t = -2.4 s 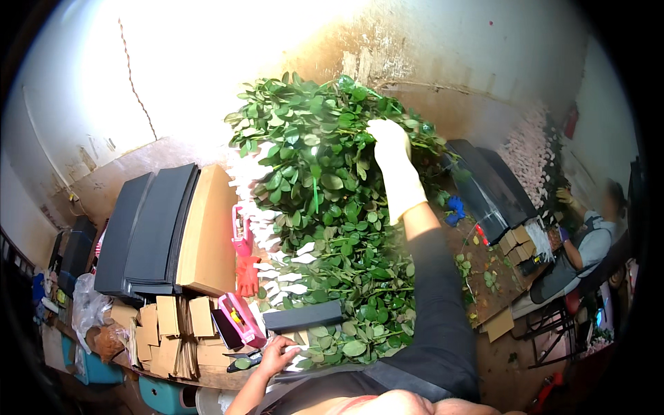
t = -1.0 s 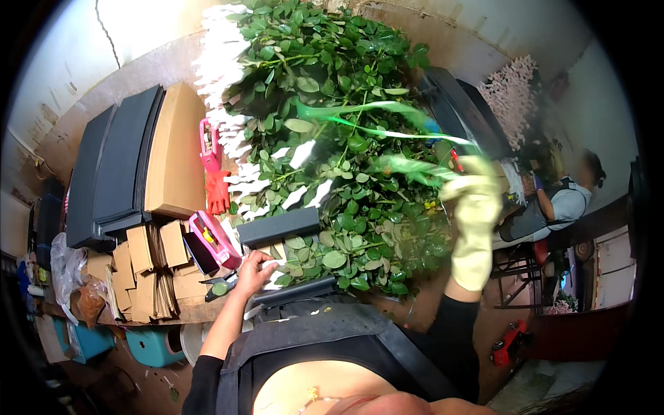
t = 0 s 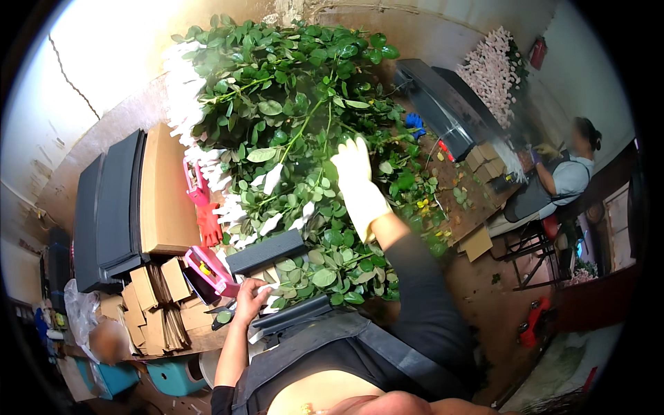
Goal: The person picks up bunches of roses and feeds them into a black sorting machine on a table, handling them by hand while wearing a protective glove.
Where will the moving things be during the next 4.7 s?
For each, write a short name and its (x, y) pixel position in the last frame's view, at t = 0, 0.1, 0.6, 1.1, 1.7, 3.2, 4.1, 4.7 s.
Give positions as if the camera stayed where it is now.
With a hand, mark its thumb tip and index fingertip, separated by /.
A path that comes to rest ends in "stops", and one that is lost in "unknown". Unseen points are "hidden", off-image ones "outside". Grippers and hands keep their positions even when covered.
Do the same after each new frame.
long rose with netted bud: (302, 129) (302, 129) (302, 129) (302, 129) (302, 129) (318, 135) hidden hidden
thin rose with netted bud: (325, 156) (325, 156) (325, 156) (325, 156) (325, 156) (349, 178) hidden hidden
leafy rose stem: hidden hidden (346, 187) (296, 167) (337, 248) hidden hidden hidden
left hand: (270, 290)/(265, 286) (272, 290)/(267, 285) (272, 290)/(266, 285) (278, 286)/(272, 282) (282, 286)/(265, 264) (273, 285)/(263, 265) (273, 292)/(261, 273) (276, 292)/(264, 273)
right hand: (341, 164)/(341, 158) (356, 181)/(353, 168) (376, 173)/(376, 172) (368, 145)/(363, 134) (401, 216)/(394, 213) (339, 157)/(343, 152) (280, 214)/(275, 199) (325, 153)/(321, 150)

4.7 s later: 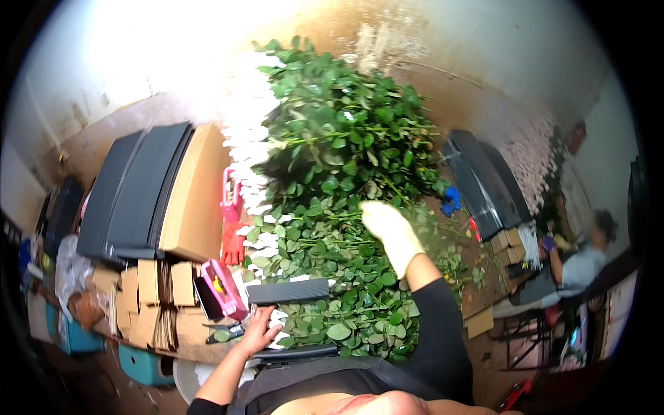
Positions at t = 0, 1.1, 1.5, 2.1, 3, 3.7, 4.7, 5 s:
leafy rose stem: (342, 215) (336, 308) (342, 299) (347, 293) (337, 299) (343, 300) hidden hidden
white foam bud nets: hidden hidden (286, 315) (280, 320) (274, 317) (238, 301) (241, 317) (259, 344)
left hand: (279, 329)/(271, 307) (283, 326)/(281, 302) (288, 323)/(282, 302) (267, 310)/(270, 309) (271, 306)/(269, 308) (230, 301)/(234, 307) (235, 310)/(237, 318) (271, 329)/(263, 334)
right hand: (362, 210)/(358, 205) (370, 298)/(365, 291) (294, 311)/(303, 304) (294, 306)/(300, 300) (290, 307)/(296, 299) (297, 308)/(303, 300) (295, 323)/(302, 317) (297, 332)/(298, 326)

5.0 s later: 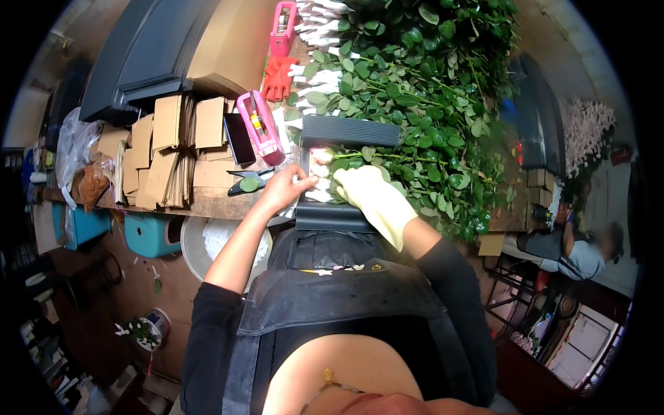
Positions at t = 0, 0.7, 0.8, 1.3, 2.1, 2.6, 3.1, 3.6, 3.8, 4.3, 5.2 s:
black corrugated wrapping sheet: (349, 138) (349, 138) (349, 138) (349, 138) (349, 138) (349, 138) (349, 138) (349, 138) (349, 138) (349, 138) (342, 213)
white foam bud nets: (293, 197) (284, 212) (287, 213) (246, 229) hidden hidden hidden hidden hidden hidden hidden
left hand: (311, 180)/(299, 186) (318, 190)/(307, 198) (317, 185)/(308, 197) (249, 231)/(245, 233) (323, 205)/(316, 164) (325, 193)/(321, 164) (328, 182)/(321, 168) (326, 180)/(311, 165) (327, 179)/(313, 157) (322, 169)/(312, 160) (319, 169)/(312, 158)
right hand: (340, 187)/(342, 181) (341, 199)/(340, 190) (342, 199)/(340, 191) (347, 194)/(346, 194) (335, 188)/(339, 184) (336, 179)/(344, 174) (335, 178)/(339, 175) (339, 163)/(343, 163) (340, 167)/(344, 168) (340, 161)/(331, 152) (381, 235)/(384, 246)

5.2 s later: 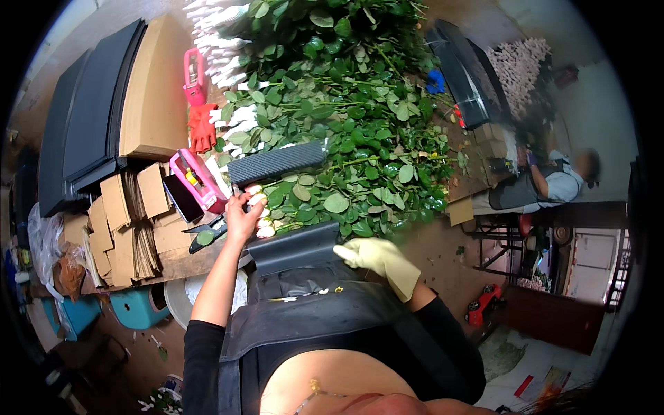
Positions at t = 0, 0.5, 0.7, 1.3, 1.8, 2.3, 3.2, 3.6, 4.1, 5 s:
black corrugated wrapping sheet: (294, 241) (274, 210) (280, 202) (289, 212) (296, 173) (293, 209) (296, 208) (286, 194) stops
small brown cardboard piece: hidden hidden hidden hidden (152, 193) (212, 189) (267, 212) (266, 208) stops
small brown cardboard piece: hidden hidden hidden hidden (169, 183) (218, 189) (178, 205) stops
leafy rose with netted bud: hidden hidden hidden hidden hidden hidden hidden hidden (310, 107) (338, 180)
left hand: (264, 203)/(254, 195) (255, 201)/(252, 192) (243, 206)/(240, 205) (291, 212)/(291, 188) (300, 200)/(297, 176) (293, 214)/(288, 184) (286, 215)/(288, 193) (244, 217)/(244, 201) (265, 225)/(265, 215) (272, 237)/(257, 195)
right hand: (339, 248)/(347, 256) (301, 220)/(299, 209) (289, 206)/(297, 191) (262, 212)/(263, 207) (177, 211)/(164, 200) (232, 170)/(239, 161) (277, 193)/(279, 194) (274, 198)/(288, 204) (314, 101)/(314, 103) (412, 176)/(398, 168)

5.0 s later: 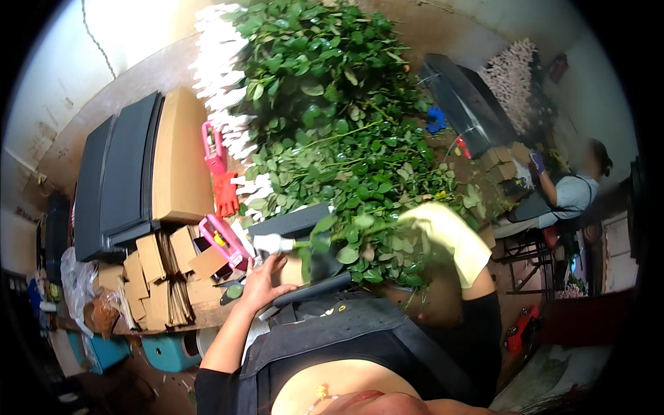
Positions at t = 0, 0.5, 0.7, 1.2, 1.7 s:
leafy rose with netted bud: (348, 234) (357, 264) stops
leafy rose with netted bud: (327, 140) (327, 140) (327, 140) (347, 170) (344, 168)
left hand: (295, 289)/(279, 252) (291, 289)/(290, 277) stops
right hand: (417, 221)/(403, 216) (386, 205)/(379, 201) (325, 144)/(317, 125) (358, 189)/(347, 177) (321, 88)/(314, 65)

